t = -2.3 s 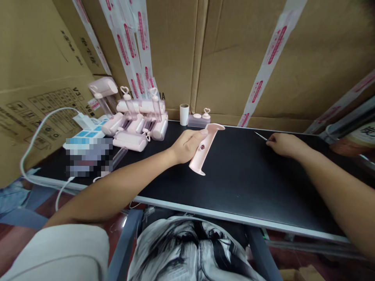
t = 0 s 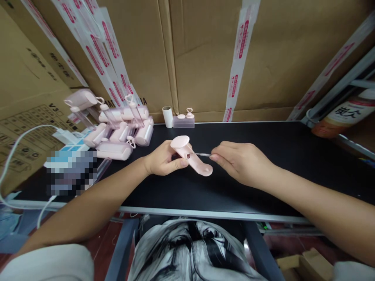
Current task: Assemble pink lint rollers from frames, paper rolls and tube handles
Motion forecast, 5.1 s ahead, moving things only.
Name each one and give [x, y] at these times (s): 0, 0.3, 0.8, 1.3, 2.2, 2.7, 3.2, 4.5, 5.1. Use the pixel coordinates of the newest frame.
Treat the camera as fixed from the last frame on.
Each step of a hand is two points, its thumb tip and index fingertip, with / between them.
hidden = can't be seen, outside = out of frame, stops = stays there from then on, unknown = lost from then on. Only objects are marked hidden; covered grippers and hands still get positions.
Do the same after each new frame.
pink roller frame: [191, 157] [194, 160] [196, 173] [195, 177] [210, 126] [202, 135] [200, 146] [199, 153] [199, 153]
translucent purple tube handle: hidden hidden hidden hidden [175, 137] [170, 122] hidden [168, 123] [168, 123]
small screwdriver: [207, 155] [205, 159] [208, 169] [206, 172] [225, 131] [218, 136] [215, 135] [212, 138] [212, 138]
left hand: [189, 165]/[192, 160] [193, 170]/[194, 163] [194, 186]/[203, 173] [197, 188]/[197, 183] [176, 125]/[173, 124] [171, 118]/[165, 108] [191, 136]/[192, 131] [169, 121]/[165, 116] [170, 111]/[164, 102]
right hand: [213, 157]/[214, 161] [213, 160]/[207, 163] [211, 173]/[206, 176] [210, 178]/[206, 180] [212, 139]/[222, 139] [210, 146]/[218, 144] [209, 144]/[215, 143] stops

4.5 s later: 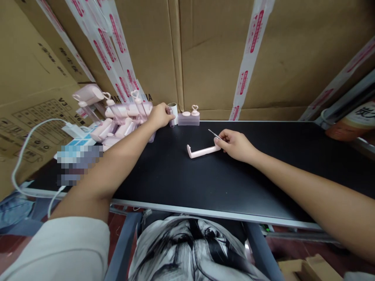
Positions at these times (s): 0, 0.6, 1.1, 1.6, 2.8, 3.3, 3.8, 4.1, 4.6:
pink roller frame: [203, 151] [203, 152] [199, 137] [191, 126] [186, 125] stops
small screwdriver: [217, 137] [217, 137] [217, 136] [217, 135] [238, 131] [237, 130] [240, 133] [243, 135] [248, 138]
pink roller frame: [110, 144] [110, 144] [110, 144] [110, 144] [110, 144] [110, 144] [165, 160] [214, 138] [194, 138]
translucent purple tube handle: [108, 163] [108, 163] [108, 163] [108, 163] [108, 163] [108, 163] [139, 162] [198, 139] [178, 135]
translucent purple roller cover: [120, 142] [120, 142] [120, 142] [120, 142] [120, 142] [120, 142] [179, 155] [224, 132] [229, 109]
pink heart-loop cap: hidden hidden hidden hidden [90, 186] [92, 189] [109, 164] [181, 140] [158, 131]
white paper roll: hidden hidden hidden hidden hidden hidden [176, 155] [222, 133] [204, 135]
left hand: [173, 118]/[170, 112] [175, 108]/[169, 98] [191, 140]/[192, 140] [186, 126]/[185, 128] [138, 115]/[126, 109] [113, 171]/[107, 160] [146, 163]/[143, 157] [193, 145]/[192, 137] [172, 137]/[169, 132]
right hand: [214, 141]/[219, 144] [215, 140]/[219, 144] [216, 139]/[220, 143] [218, 138]/[222, 143] [238, 134]/[242, 135] [238, 134]/[242, 132] [233, 124]/[234, 124] [219, 134]/[215, 130] [231, 119]/[228, 106]

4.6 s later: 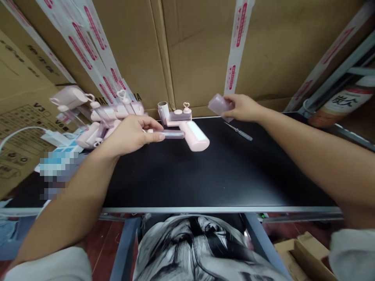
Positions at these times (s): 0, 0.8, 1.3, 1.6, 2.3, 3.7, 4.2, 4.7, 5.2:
pink roller frame: [189, 137] [190, 146] [215, 145] [219, 147] [219, 151] [217, 146] stops
translucent purple tube handle: [171, 135] [172, 142] [197, 145] [200, 147] [201, 153] [198, 145] stops
translucent purple roller cover: [220, 105] [205, 117] [208, 118] stops
pink heart-loop cap: [150, 133] [157, 138] [179, 145] [182, 147] [185, 151] [175, 142] [175, 152] [172, 148] [173, 146]
white paper roll: [197, 133] [199, 145] [227, 146] [231, 147] [230, 152] [228, 149] stops
left hand: [165, 137]/[163, 133] [172, 145]/[169, 132] [181, 145]/[179, 145] [185, 144]/[179, 150] [188, 153]/[189, 151] [181, 148]/[178, 143] [178, 156]/[174, 152] [170, 144]/[176, 144] [171, 146]/[174, 143]
right hand: [223, 115]/[219, 102] [200, 117]/[197, 113] [215, 135]/[217, 127] [217, 134]/[223, 126] [218, 147]/[221, 136] [218, 140]/[223, 127] [218, 137]/[221, 128] stops

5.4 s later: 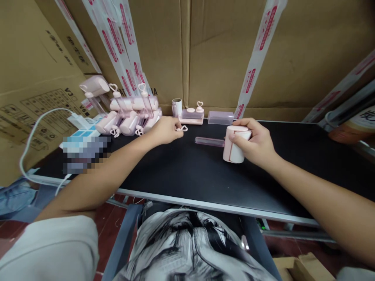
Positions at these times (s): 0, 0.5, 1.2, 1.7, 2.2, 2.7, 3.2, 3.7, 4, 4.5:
pink roller frame: [228, 144] [229, 144] [236, 154] [244, 157] [241, 157] [241, 156] [240, 154] [226, 162] [216, 173] [216, 167]
translucent purple tube handle: [209, 142] [210, 142] [215, 162] [227, 172] [223, 169] [223, 168] [222, 165] [204, 163] [193, 170] [197, 179]
pink heart-loop cap: [182, 129] [215, 137] hidden hidden [227, 101] [221, 104] [215, 108] [208, 111] stops
white paper roll: [237, 148] [239, 148] [248, 155] [257, 157] [254, 157] [253, 156] [253, 155] [237, 163] [227, 171] [226, 164]
left hand: [180, 133]/[180, 132] [198, 133]/[208, 128] [221, 134]/[227, 130] [224, 134]/[227, 133] [224, 102]/[231, 98] [220, 107]/[223, 102] [225, 103]/[221, 99] [239, 142]/[233, 140] [221, 150]/[219, 152] [222, 145]/[210, 146]
right hand: [229, 136]/[232, 128] [231, 136]/[235, 128] [235, 145]/[233, 136] [239, 150]/[234, 141] [235, 148]/[231, 140] [235, 147]/[231, 139] [236, 145]/[232, 135] [222, 149]/[226, 119] [209, 158]/[214, 127] [211, 154]/[209, 133]

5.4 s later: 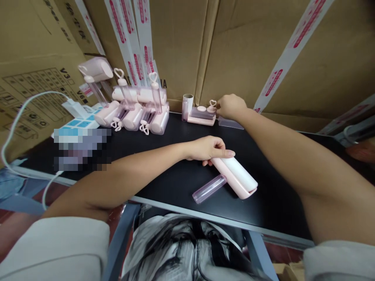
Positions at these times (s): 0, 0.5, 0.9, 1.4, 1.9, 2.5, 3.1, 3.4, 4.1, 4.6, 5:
pink roller frame: [230, 178] [231, 179] [231, 179] [231, 179] [231, 178] [229, 163] [226, 163] [224, 162] [219, 159] stops
translucent purple tube handle: [209, 189] [210, 189] [209, 189] [209, 189] [209, 190] [216, 181] [212, 181] [210, 179] [209, 176] stops
pink heart-loop cap: [218, 106] [233, 105] [237, 107] [228, 107] [224, 107] stops
white paper roll: [240, 173] [241, 173] [241, 174] [241, 173] [240, 173] [231, 151] [230, 152] [228, 150] [235, 133] [228, 126] [228, 126]
left hand: [242, 156]/[223, 154] [242, 158]/[223, 154] [243, 157]/[223, 154] [242, 157]/[223, 155] [243, 155]/[223, 153] [237, 138]/[218, 141] [234, 144]/[215, 141] [230, 144]/[213, 141] [220, 138]/[215, 131] [217, 127]/[209, 118] [218, 123]/[208, 122]
right hand: [217, 113]/[216, 111] [234, 104]/[235, 107] [238, 107]/[238, 110] [229, 109]/[231, 110] [228, 108]/[229, 107] [225, 157]/[217, 151] [221, 157]/[215, 148] [221, 156]/[217, 146] [231, 141]/[230, 126] [238, 136]/[245, 127] [244, 132]/[249, 126]

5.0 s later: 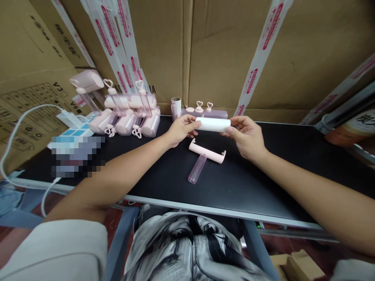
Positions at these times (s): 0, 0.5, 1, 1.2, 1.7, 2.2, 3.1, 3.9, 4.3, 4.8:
white paper roll: [213, 124] [208, 134] [205, 135] [205, 136] [204, 135] [204, 135] hidden [204, 139] stops
round pink end plug: [230, 125] [222, 135] [220, 136] [219, 136] [219, 136] [223, 131] [218, 139] [217, 112] stops
left hand: [203, 122]/[196, 122] [204, 131]/[193, 130] [199, 131]/[189, 132] [199, 131]/[189, 132] [197, 130]/[187, 132] [194, 134]/[188, 131] [223, 141]/[213, 137] [205, 124]/[200, 131] stops
right hand: [225, 128]/[231, 122] [217, 133]/[222, 131] [214, 143]/[219, 135] [215, 142]/[220, 134] [217, 139]/[219, 134] [221, 131]/[222, 126] [218, 140]/[217, 144] [219, 115]/[218, 115] [226, 108]/[227, 109] [226, 117]/[221, 114]

